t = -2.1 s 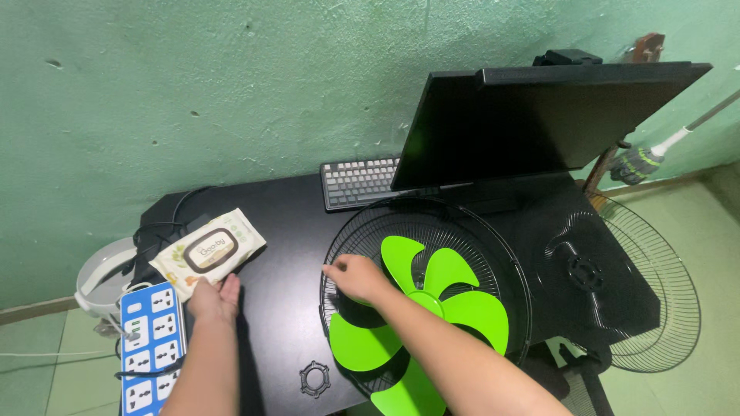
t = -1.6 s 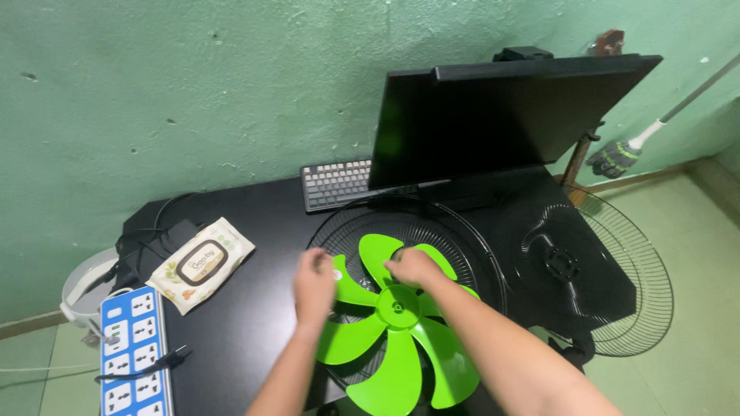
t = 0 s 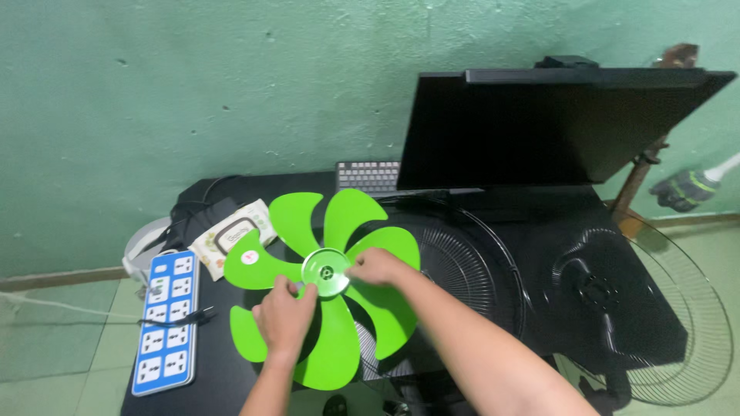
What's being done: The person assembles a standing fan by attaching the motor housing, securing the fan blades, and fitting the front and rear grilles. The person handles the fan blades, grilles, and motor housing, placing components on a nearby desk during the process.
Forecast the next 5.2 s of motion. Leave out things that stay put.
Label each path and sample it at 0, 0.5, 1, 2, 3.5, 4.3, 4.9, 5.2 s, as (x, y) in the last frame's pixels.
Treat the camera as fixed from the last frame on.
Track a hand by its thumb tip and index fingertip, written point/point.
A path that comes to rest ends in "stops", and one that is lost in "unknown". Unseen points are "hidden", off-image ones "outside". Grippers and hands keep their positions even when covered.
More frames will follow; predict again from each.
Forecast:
green fan blade: (326, 273) (251, 287) stops
round black blade cap: hidden (369, 319) (369, 319) (383, 319) (342, 221) (327, 214) stops
left hand: (312, 287)/(294, 293) (240, 306)/(223, 316) (241, 306)/(225, 315) (314, 306)/(309, 305) (331, 225)/(326, 216) (319, 208)/(319, 203) (336, 190)/(326, 185) (365, 222)/(350, 215)
right hand: (348, 273)/(357, 271) (320, 271)/(331, 261) (345, 286)/(359, 270) (380, 325)/(389, 300) (342, 233)/(345, 232) (376, 241)/(382, 240) (400, 239)/(411, 237) (427, 231)/(447, 229)

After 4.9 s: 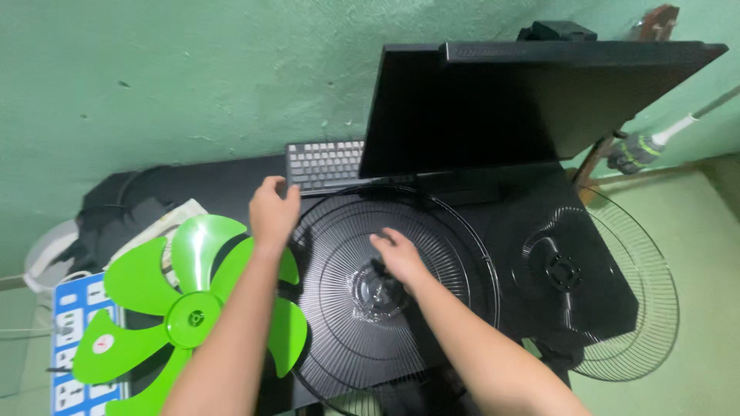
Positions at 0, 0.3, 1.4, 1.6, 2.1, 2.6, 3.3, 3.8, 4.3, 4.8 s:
front wire fan grille with center badge: (379, 289) (379, 289) (379, 289) (379, 289) (395, 292) (398, 294) (410, 293) (410, 295) (421, 300) (396, 288)
black plastic grille rim ring: (384, 297) (384, 297) (389, 289) (390, 289) (396, 297) (399, 300) (420, 301) (414, 304) (426, 309) (400, 300)
left hand: (294, 186)/(281, 179) (333, 224)/(314, 215) (451, 327)/(439, 310) (439, 329)/(418, 307) (504, 363)/(491, 345) (502, 371)/(494, 365) (330, 333)/(317, 326) (304, 346)/(289, 349) (307, 318)/(298, 311) (283, 270)/(282, 260)
right hand: (373, 236)/(383, 229) (404, 227)/(423, 220) (491, 280)/(489, 286) (490, 284)/(491, 292) (494, 270)/(499, 290) (495, 265)/(501, 270) (519, 250)/(525, 273) (516, 257)/(514, 251) (535, 257)/(534, 245) (508, 284)/(520, 307)

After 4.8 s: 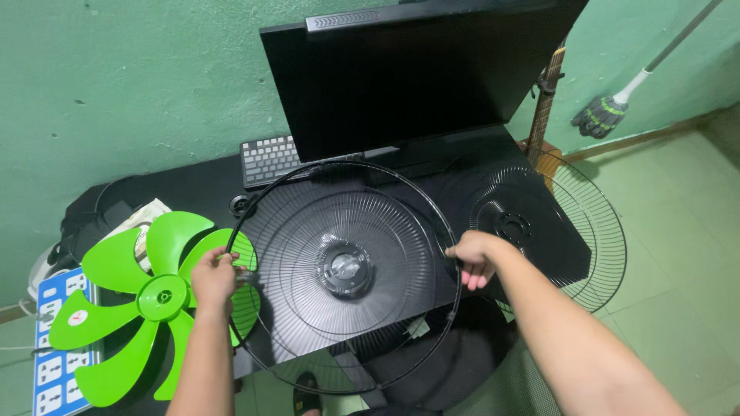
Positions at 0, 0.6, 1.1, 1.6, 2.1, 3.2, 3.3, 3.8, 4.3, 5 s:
front wire fan grille with center badge: (345, 267) (332, 294) (323, 297) (333, 280) (340, 277) (325, 285) (324, 284) (324, 287) (322, 286) (318, 291)
black plastic grille rim ring: (343, 275) (329, 305) (321, 307) (336, 292) (341, 288) (327, 296) (326, 296) (326, 299) (323, 296) (320, 301)
left hand: (230, 257)/(231, 249) (233, 242)/(237, 234) (245, 222)/(251, 213) (315, 179)/(312, 178) (323, 172)/(317, 178) (285, 184)/(275, 191) (286, 184)/(275, 195) (286, 185)/(274, 200) (263, 191)/(253, 208) (241, 214)/(230, 230)
right hand: (448, 251)/(463, 272) (402, 229)/(415, 242) (322, 192)/(329, 178) (328, 174)/(336, 176) (331, 171)/(340, 173) (386, 199)/(388, 210) (384, 196)/(386, 212) (393, 200)/(390, 214) (400, 212)/(396, 226) (407, 233)/(403, 244)

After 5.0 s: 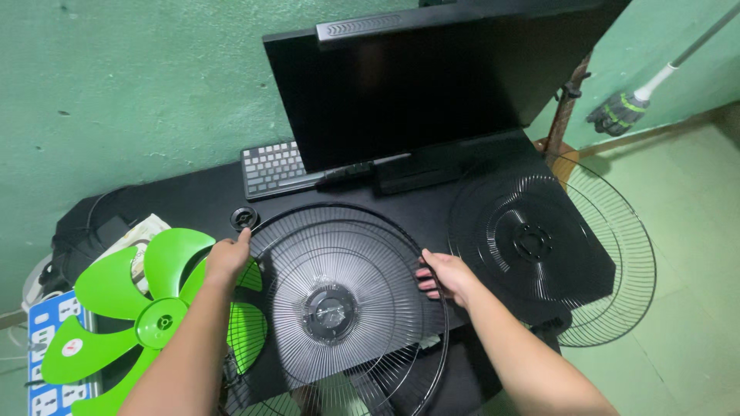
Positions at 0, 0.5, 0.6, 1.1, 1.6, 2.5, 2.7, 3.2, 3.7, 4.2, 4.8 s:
front wire fan grille with center badge: (330, 313) (334, 293) (336, 301) (337, 307) (336, 306) (330, 301) (329, 301) (339, 297) stops
black plastic grille rim ring: (332, 324) (334, 309) (330, 314) (326, 320) (324, 318) (321, 316) (320, 317) (330, 318) (326, 315) (327, 317) (332, 310)
left hand: (248, 229)/(236, 245) (410, 266)/(401, 243) (438, 285)/(423, 266) (456, 311)/(443, 297) (451, 293)/(439, 292) (434, 279)/(433, 286) (433, 281)/(431, 285) (449, 291)/(436, 296) (442, 289)/(434, 292) (434, 303)/(427, 290) (321, 284)/(320, 283)
right hand: (425, 252)/(420, 263) (423, 228)/(417, 241) (424, 231)/(417, 241) (436, 256)/(428, 255) (432, 252)/(424, 249) (438, 282)/(429, 276) (441, 283)/(428, 282) (443, 297)/(430, 291) (445, 296)/(431, 291) (442, 300)/(443, 297) (427, 301)/(431, 287)

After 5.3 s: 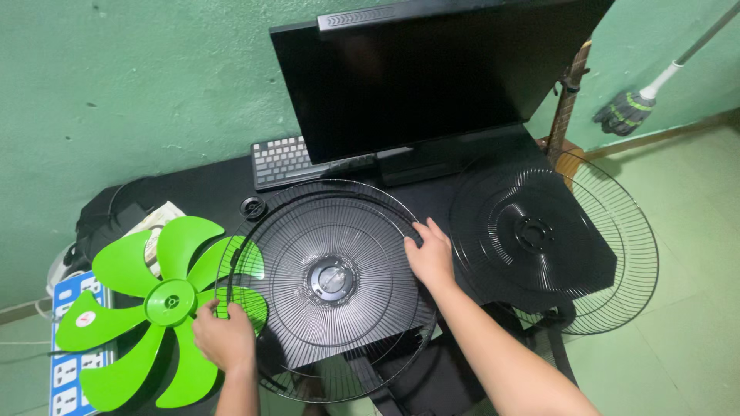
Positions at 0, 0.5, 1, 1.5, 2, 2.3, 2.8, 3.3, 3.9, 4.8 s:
front wire fan grille with center badge: (332, 278) (331, 280) (339, 268) (404, 248) (472, 247) (521, 234) (538, 233) stops
black plastic grille rim ring: (333, 295) (333, 295) (333, 295) (333, 295) (333, 295) (333, 295) (333, 295) (333, 295) (351, 284) (376, 264)
left hand: (232, 307)/(214, 304) (225, 317)/(220, 318) (227, 301)/(223, 305) (294, 262)/(292, 260) (373, 241)/(368, 237) (448, 230)/(436, 226) (467, 236)/(449, 230) (361, 277)/(355, 272) (270, 333)/(253, 338) (333, 327)/(303, 302)
right hand: (408, 239)/(416, 223) (402, 241)/(407, 232) (421, 219)/(422, 219) (506, 193)/(510, 197) (587, 222)/(586, 227) (566, 221)/(572, 218) (492, 251)/(500, 231) (445, 261)/(454, 230) (414, 278)/(424, 260) (393, 294)/(405, 271)

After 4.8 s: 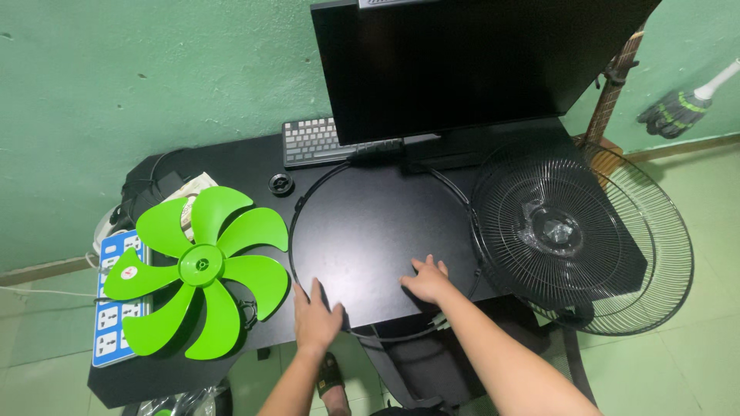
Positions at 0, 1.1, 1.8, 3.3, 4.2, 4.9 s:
front wire fan grille with center badge: (555, 231) (555, 231) (556, 237) (463, 215) (365, 249) (373, 247)
left hand: (339, 307)/(312, 280) (263, 318)/(271, 322) (429, 260)/(431, 265) (365, 271)/(365, 263) (298, 316)/(298, 311) (376, 270)/(350, 249)
right hand: (401, 280)/(415, 260) (400, 283)/(414, 264) (564, 264)/(574, 263) (525, 211)/(544, 199) (411, 236)/(427, 222) (521, 213)/(546, 210)

